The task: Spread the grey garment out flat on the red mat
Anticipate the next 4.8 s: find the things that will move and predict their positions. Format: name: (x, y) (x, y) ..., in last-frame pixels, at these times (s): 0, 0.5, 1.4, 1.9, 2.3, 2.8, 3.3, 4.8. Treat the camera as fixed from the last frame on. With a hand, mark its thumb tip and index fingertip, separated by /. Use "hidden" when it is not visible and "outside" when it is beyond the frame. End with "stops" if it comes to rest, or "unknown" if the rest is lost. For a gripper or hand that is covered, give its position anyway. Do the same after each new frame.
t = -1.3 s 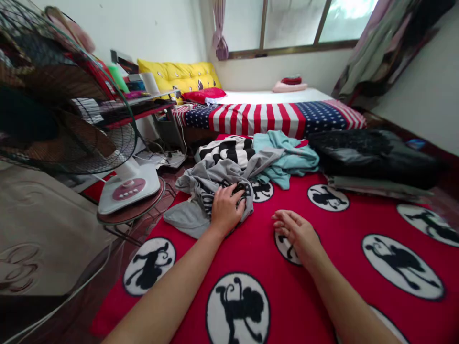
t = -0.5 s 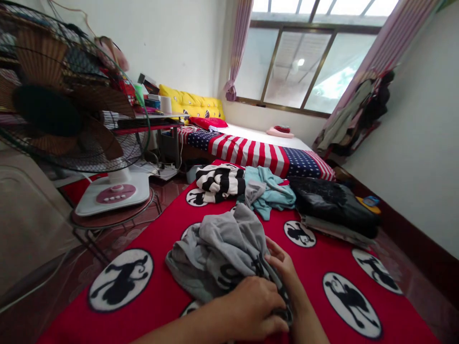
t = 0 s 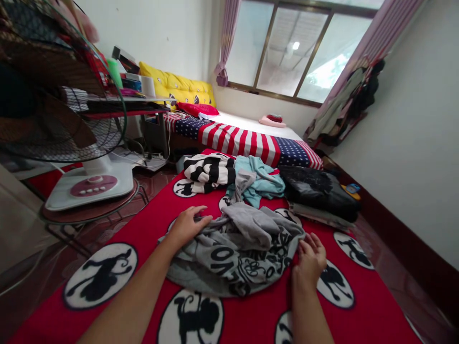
grey printed long-sleeve shirt: (240, 253) (234, 258) (233, 259) (239, 224) (236, 233) (235, 233) (231, 229) (229, 226)
left hand: (212, 216)/(208, 208) (218, 225)/(217, 220) (211, 233)/(211, 221) (207, 181)/(208, 165) (208, 224)/(210, 219) (186, 273)/(200, 260) (175, 212)/(182, 210) (200, 226)/(201, 223)
right hand: (302, 238)/(313, 234) (263, 237)/(263, 241) (265, 249)/(262, 240) (295, 224)/(318, 207) (279, 240)/(279, 230) (291, 249)/(294, 246) (324, 249)/(323, 227) (257, 319)/(254, 314)

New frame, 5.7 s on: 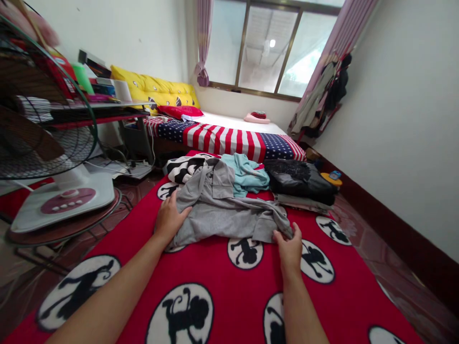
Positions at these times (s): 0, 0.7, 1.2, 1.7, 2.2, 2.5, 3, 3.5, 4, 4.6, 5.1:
grey printed long-sleeve shirt: (222, 215) (229, 244) (225, 246) (227, 249) (227, 245) (231, 238) (229, 239) (226, 240) (229, 232) (233, 237) (225, 248)
left hand: (189, 206)/(180, 191) (161, 274)/(174, 263) (148, 300)/(149, 292) (199, 231)/(208, 223) (162, 316)/(189, 279) (175, 262)/(187, 235) unknown
right hand: (275, 228)/(292, 221) (337, 251)/(355, 252) (281, 266)/(283, 238) (281, 262)/(284, 240) (286, 261)/(288, 238) (287, 253)/(292, 244) unknown

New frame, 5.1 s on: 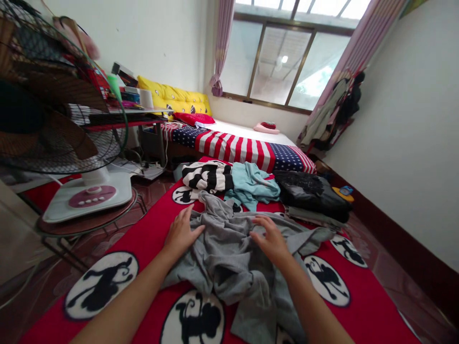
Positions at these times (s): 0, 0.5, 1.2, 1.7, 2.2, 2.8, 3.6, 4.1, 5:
grey printed long-sleeve shirt: (237, 256) (236, 251) (228, 265) (220, 268) (224, 253) (223, 252) (234, 233) (244, 250) (239, 286)
left hand: (201, 223)/(195, 205) (195, 228)/(199, 222) (195, 223)/(199, 216) (195, 235)/(187, 238) (186, 225)/(179, 228) (186, 220)/(181, 224) (172, 217)/(171, 220) (195, 228)/(200, 220) (208, 277)/(213, 274)
right hand: (253, 232)/(249, 221) (246, 222)/(246, 226) (229, 236)/(224, 223) (222, 237)/(213, 222) (261, 191)/(262, 194) (252, 175)/(258, 167) (276, 203)/(279, 210) (307, 229)/(305, 220) (308, 318)/(297, 316)

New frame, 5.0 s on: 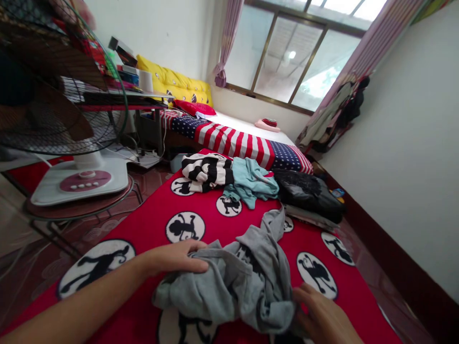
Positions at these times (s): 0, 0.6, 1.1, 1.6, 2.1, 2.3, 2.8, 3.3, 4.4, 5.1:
grey printed long-sleeve shirt: (237, 279) (226, 217) (219, 217) (228, 244) (224, 239) (222, 240) (219, 253) (232, 265) (225, 254) (227, 256)
left hand: (209, 270)/(213, 267) (192, 200)/(193, 189) (207, 276)/(221, 259) (191, 293)/(203, 285) (162, 236)/(162, 236) (167, 237)/(171, 224) (146, 258)/(134, 264) (222, 239)/(232, 227) (225, 216)/(228, 212) (221, 213)/(227, 210)
right hand: (300, 311)/(289, 308) (286, 223)/(288, 219) (270, 259)/(273, 247) (324, 277)/(326, 268) (273, 290)/(273, 278) (277, 291)/(280, 273) (294, 304)/(301, 319) (296, 247)/(307, 239) (242, 199)/(246, 196) (247, 212)/(246, 211)

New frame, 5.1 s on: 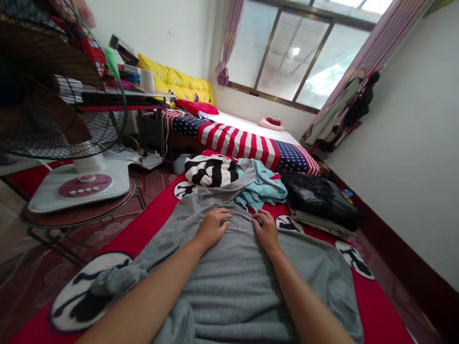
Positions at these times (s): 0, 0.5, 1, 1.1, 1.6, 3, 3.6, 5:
grey printed long-sleeve shirt: (233, 268) (223, 267) (223, 265) (224, 265) (225, 266) (232, 277) (231, 277) (239, 284)
left hand: (226, 220)/(232, 217) (193, 196)/(189, 193) (187, 190)/(184, 189) (187, 189)/(183, 189) (212, 200)/(213, 199) (249, 230)/(251, 218) unknown
right hand: (254, 219)/(252, 218) (252, 221)/(251, 216) (254, 221)/(252, 222) (255, 221)/(252, 222) (256, 220)/(252, 220) (282, 229)/(283, 229) (326, 267)/(329, 259) (327, 254)/(330, 241)

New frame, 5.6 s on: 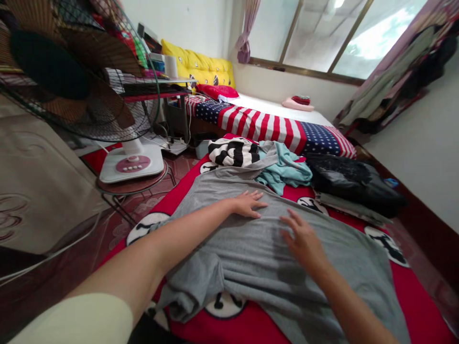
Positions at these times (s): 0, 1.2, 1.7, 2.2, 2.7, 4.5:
grey printed long-sleeve shirt: (255, 248) (268, 235) (279, 232) (278, 233) (270, 239) (269, 236)
left hand: (261, 218)/(267, 206) (210, 204)/(209, 203) (190, 198)/(189, 195) (204, 208)/(200, 207) (181, 220)/(180, 206) (208, 194)/(203, 180)
right hand: (283, 233)/(279, 224) (274, 238)/(273, 227) (272, 261)/(266, 252) (263, 252)/(258, 243) (266, 233)/(254, 221) (308, 238)/(292, 224)

